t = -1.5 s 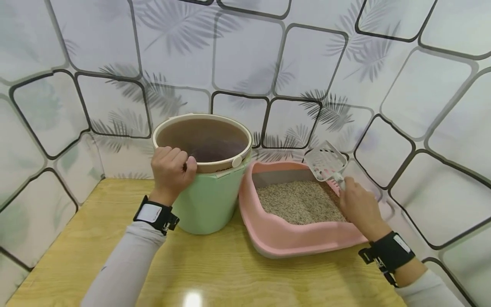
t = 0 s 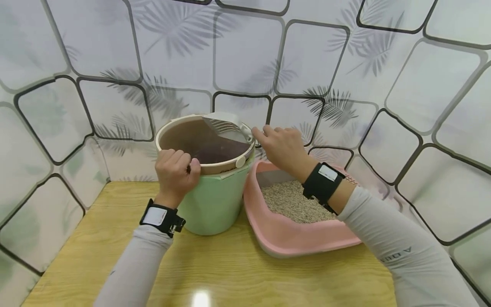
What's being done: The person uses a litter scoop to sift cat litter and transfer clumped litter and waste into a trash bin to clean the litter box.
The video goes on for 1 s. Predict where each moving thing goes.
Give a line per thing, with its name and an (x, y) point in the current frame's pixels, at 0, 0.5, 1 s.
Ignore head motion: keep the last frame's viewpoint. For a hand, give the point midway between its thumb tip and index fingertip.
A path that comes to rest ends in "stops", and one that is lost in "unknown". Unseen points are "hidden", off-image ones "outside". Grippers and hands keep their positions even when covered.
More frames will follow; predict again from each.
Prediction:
white slotted litter scoop: (229, 128) (250, 115) (341, 202)
right hand: (265, 134) (282, 132) (363, 215)

